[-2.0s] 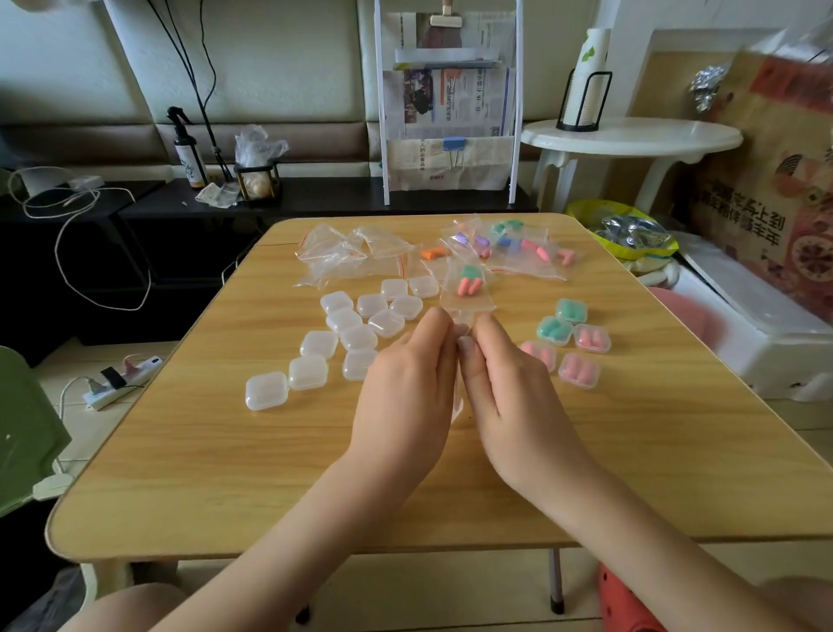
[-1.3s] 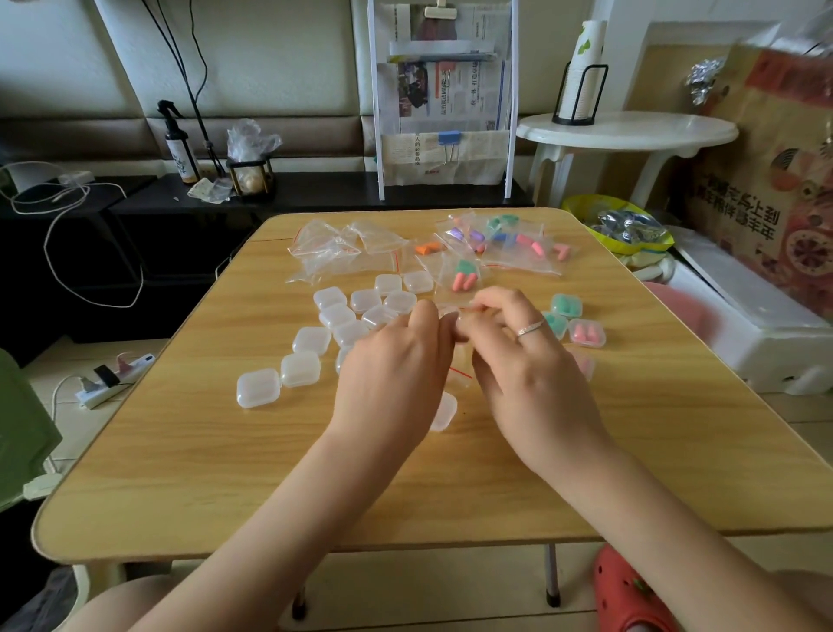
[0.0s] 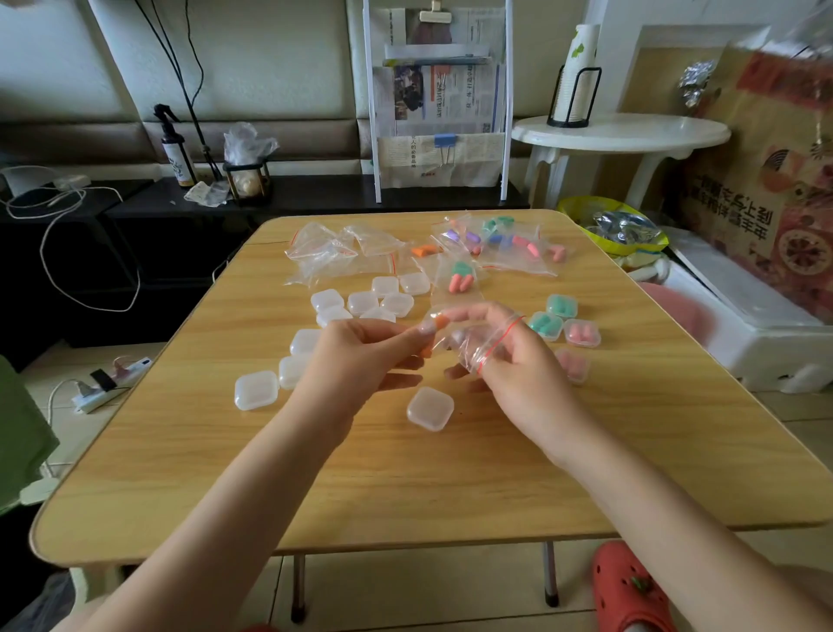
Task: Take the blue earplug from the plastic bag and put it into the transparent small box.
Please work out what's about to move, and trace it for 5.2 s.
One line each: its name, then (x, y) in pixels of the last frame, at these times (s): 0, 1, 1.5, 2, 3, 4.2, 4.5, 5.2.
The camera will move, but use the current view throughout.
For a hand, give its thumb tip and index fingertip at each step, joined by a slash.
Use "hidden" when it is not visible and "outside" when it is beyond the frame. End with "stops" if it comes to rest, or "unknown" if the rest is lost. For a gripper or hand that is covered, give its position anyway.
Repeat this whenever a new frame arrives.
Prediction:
clear zip bag with red seal: (466, 341) (480, 333) (473, 342) (455, 353) (442, 337) (386, 304) (356, 254) (356, 254)
orange earplug: (427, 349) (456, 340) (438, 344) (435, 348) (423, 351) (461, 321) (473, 311) (497, 316)
orange earplug: hidden (461, 353) (435, 359) (429, 360) hidden (490, 325) (497, 321) (508, 322)
left hand: (435, 323)/(434, 344) (444, 343)/(455, 354) (425, 328)/(426, 337) (413, 317)/(412, 332) (394, 305)/(398, 319) (341, 291)/(343, 298) (281, 270)/(281, 247) (333, 254)/(346, 225)
right hand: (459, 342)/(438, 316) (467, 317)/(452, 321) (442, 344)/(446, 332) (428, 368)/(416, 316) (435, 363)/(437, 355) (461, 333)/(464, 331) (472, 322)/(474, 314) (487, 319)/(481, 314)

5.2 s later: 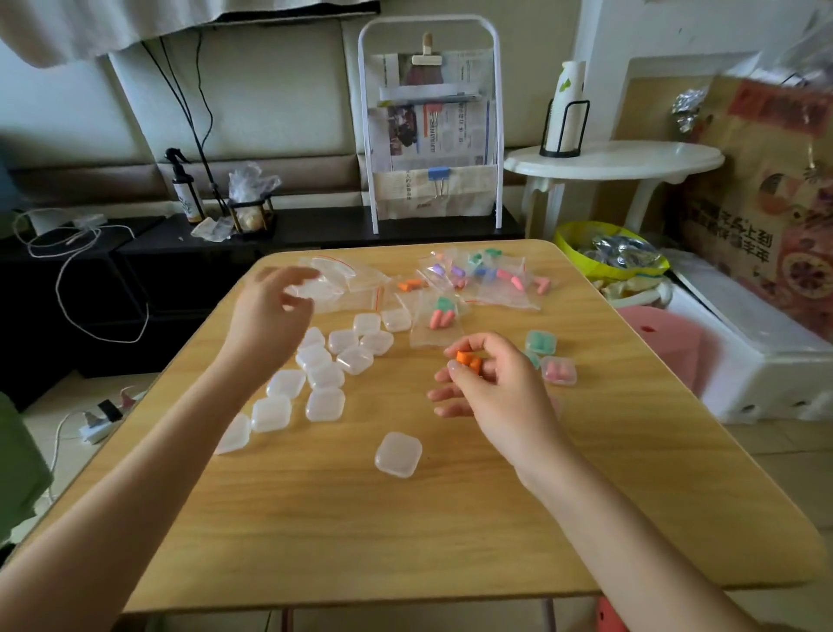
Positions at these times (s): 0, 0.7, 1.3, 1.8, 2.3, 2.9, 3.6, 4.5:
orange earplug: (463, 358) hidden hidden hidden hidden (408, 406) hidden (408, 433)
orange earplug: (475, 365) (460, 394) (445, 423) (443, 410) (442, 398) (451, 411) hidden (450, 416)
small transparent box: (398, 455) (376, 396) (403, 423) (400, 418) (375, 392) (395, 403) (388, 414) (398, 425)
left hand: (308, 298)/(321, 268) (396, 419)/(384, 370) (418, 447)/(413, 393) (418, 455)/(392, 419) (358, 378)/(372, 359) (390, 394)/(403, 375) (403, 420)/(392, 394) (410, 429)/(390, 400)
right hand: (454, 362)/(448, 357) (414, 380)/(429, 418) (387, 416)/(390, 430) (436, 397)/(406, 427) (441, 383)/(406, 380) (401, 408)/(419, 409) (418, 426)/(397, 408) (406, 409)/(392, 394)

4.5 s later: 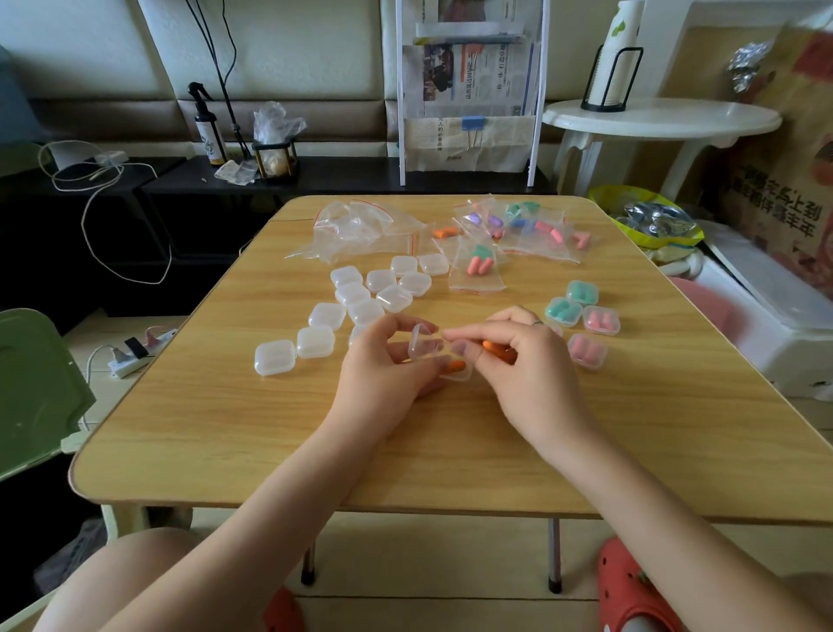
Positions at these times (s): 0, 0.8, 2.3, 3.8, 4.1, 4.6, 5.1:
orange earplug: (454, 365) (457, 370) (459, 359) (607, 273) (596, 297) stops
orange earplug: (498, 351) (502, 399) (459, 347) (610, 268) (602, 292) stops
small transparent box: (445, 357) (447, 361) (446, 347) (610, 272) (599, 294) stops
left hand: (457, 361)/(437, 334) (463, 364)/(444, 330) (455, 346)/(445, 317) (461, 362)/(465, 326) (463, 365)/(472, 330) (440, 346)/(461, 332) (401, 339)/(419, 333)
right hand: (455, 341)/(442, 326) (460, 346)/(453, 313) (471, 332)/(461, 340) (605, 280)/(599, 263) (609, 290)/(603, 285) (573, 282)/(559, 279) (410, 289)/(398, 266)

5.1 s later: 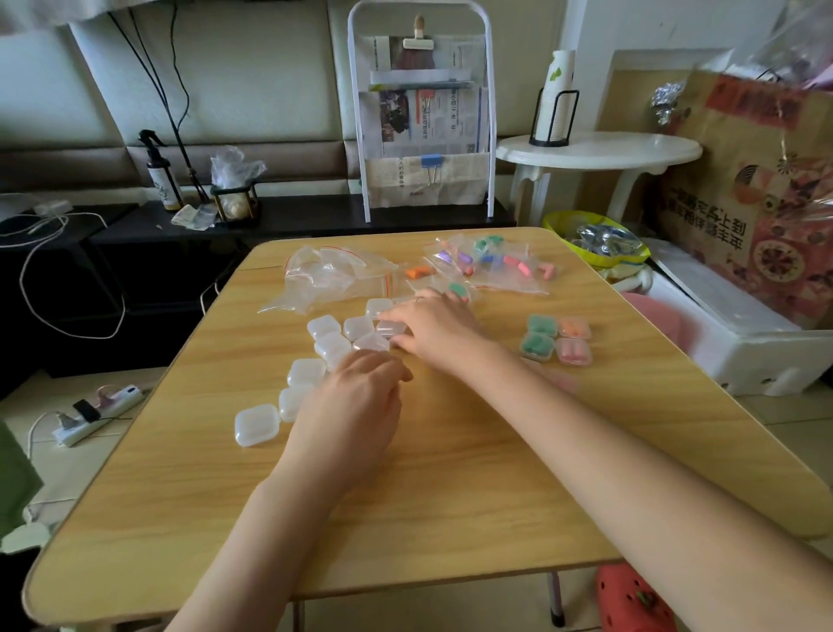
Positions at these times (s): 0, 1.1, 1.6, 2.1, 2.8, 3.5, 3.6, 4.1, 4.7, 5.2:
small transparent box: (391, 326) (415, 402) stops
clear zip bag with red seal: hidden (434, 342) (451, 367) (452, 378) (449, 409) (460, 365) (457, 359) (453, 381) (398, 353) (330, 261)
pink earplug: hidden hidden hidden hidden hidden (428, 362) (425, 355) (439, 375) (459, 370) (474, 365)
pink earplug: hidden hidden hidden hidden hidden (436, 372) (434, 366) hidden hidden (470, 390)
left hand: (388, 391)/(406, 382) (436, 368)/(428, 369) (444, 371)/(442, 392) (449, 380)/(434, 412) (417, 406)/(416, 417) (407, 345)/(417, 363) (400, 342)/(406, 341) (417, 368)/(415, 372) (346, 345)/(342, 353) (296, 285)/(305, 268)
right hand: (391, 335)/(376, 312) (434, 350)/(433, 354) (435, 385)/(444, 396) (448, 376)/(455, 386) (460, 403)/(448, 378) (437, 378)/(441, 320) (447, 380)/(437, 329) (429, 392)/(423, 375) (452, 381)/(450, 371) (468, 370)/(489, 378)

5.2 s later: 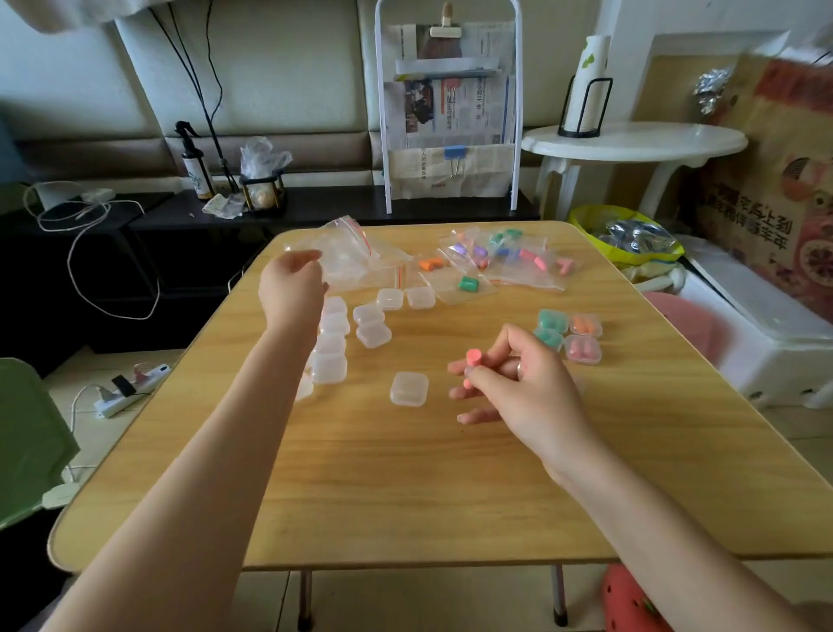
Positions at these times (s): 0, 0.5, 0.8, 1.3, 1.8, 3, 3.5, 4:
small transparent box: (409, 388) (409, 388) (411, 395) (425, 412) (428, 399) (408, 379) (409, 383) (453, 418)
pink earplug: (474, 357) (458, 369) (478, 378) (475, 390) (472, 403) (471, 391) (469, 399) hidden
pink earplug: (469, 382) (456, 396) (461, 399) (468, 405) (476, 410) (479, 399) (477, 406) hidden
left hand: (308, 272)/(317, 256) (358, 315)/(384, 271) (427, 418)/(437, 362) (428, 431)/(445, 367) (426, 428)/(446, 348) (412, 371)/(421, 368) (413, 379)/(421, 379) (455, 424)/(459, 381)
right hand: (468, 361)/(488, 371) (450, 380)/(464, 346) (472, 387)/(448, 377) (440, 369)/(466, 408) (418, 402)/(421, 374) (417, 388)/(414, 340) (425, 387)/(412, 348) (465, 349)/(437, 378)

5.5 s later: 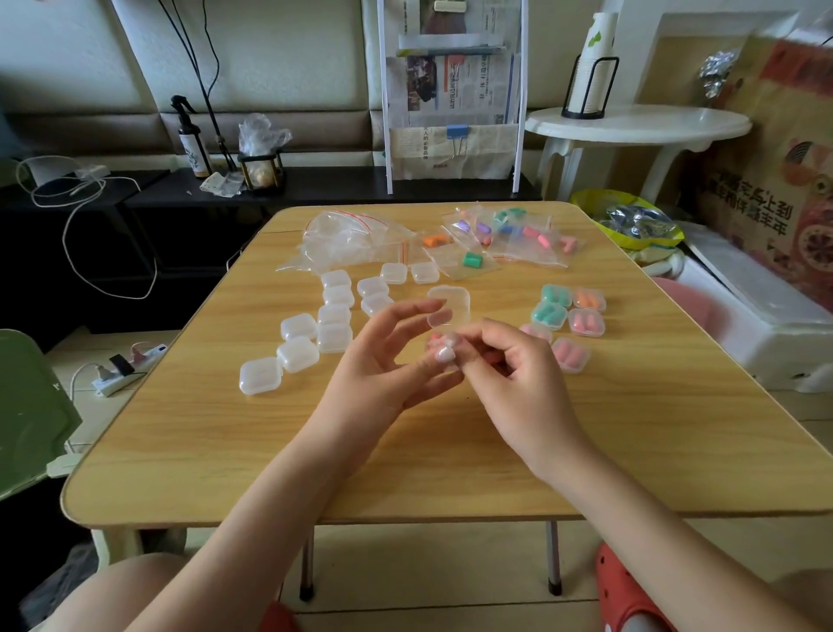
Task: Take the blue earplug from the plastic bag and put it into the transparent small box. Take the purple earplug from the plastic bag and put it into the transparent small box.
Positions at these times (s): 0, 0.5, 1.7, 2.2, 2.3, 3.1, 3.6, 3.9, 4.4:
small transparent box: (445, 332) (432, 340) (448, 348) (456, 353) (455, 353) (603, 349) (602, 352) hidden hidden
pink earplug: (437, 343) (421, 353) (437, 355) (449, 353) (448, 353) (598, 349) (598, 351) hidden hidden
pink earplug: hidden (493, 321) (452, 360) (461, 357) (460, 357) (609, 349) (607, 357) hidden hidden
left hand: (450, 349)/(448, 308) (422, 340)/(429, 317) (429, 336)/(430, 334) (463, 357)/(449, 352) (461, 357)/(449, 352) (440, 368)/(461, 359) (445, 371)/(468, 363) (423, 358)/(449, 359) (405, 329)/(423, 324)
right hand: (442, 342)/(432, 346) (478, 329)/(463, 298) (430, 376)/(446, 292) (457, 343)/(445, 336) (452, 345)/(444, 340) (613, 363)/(611, 356) (595, 327)/(589, 328) (498, 298)/(486, 303) (464, 257)/(462, 270)

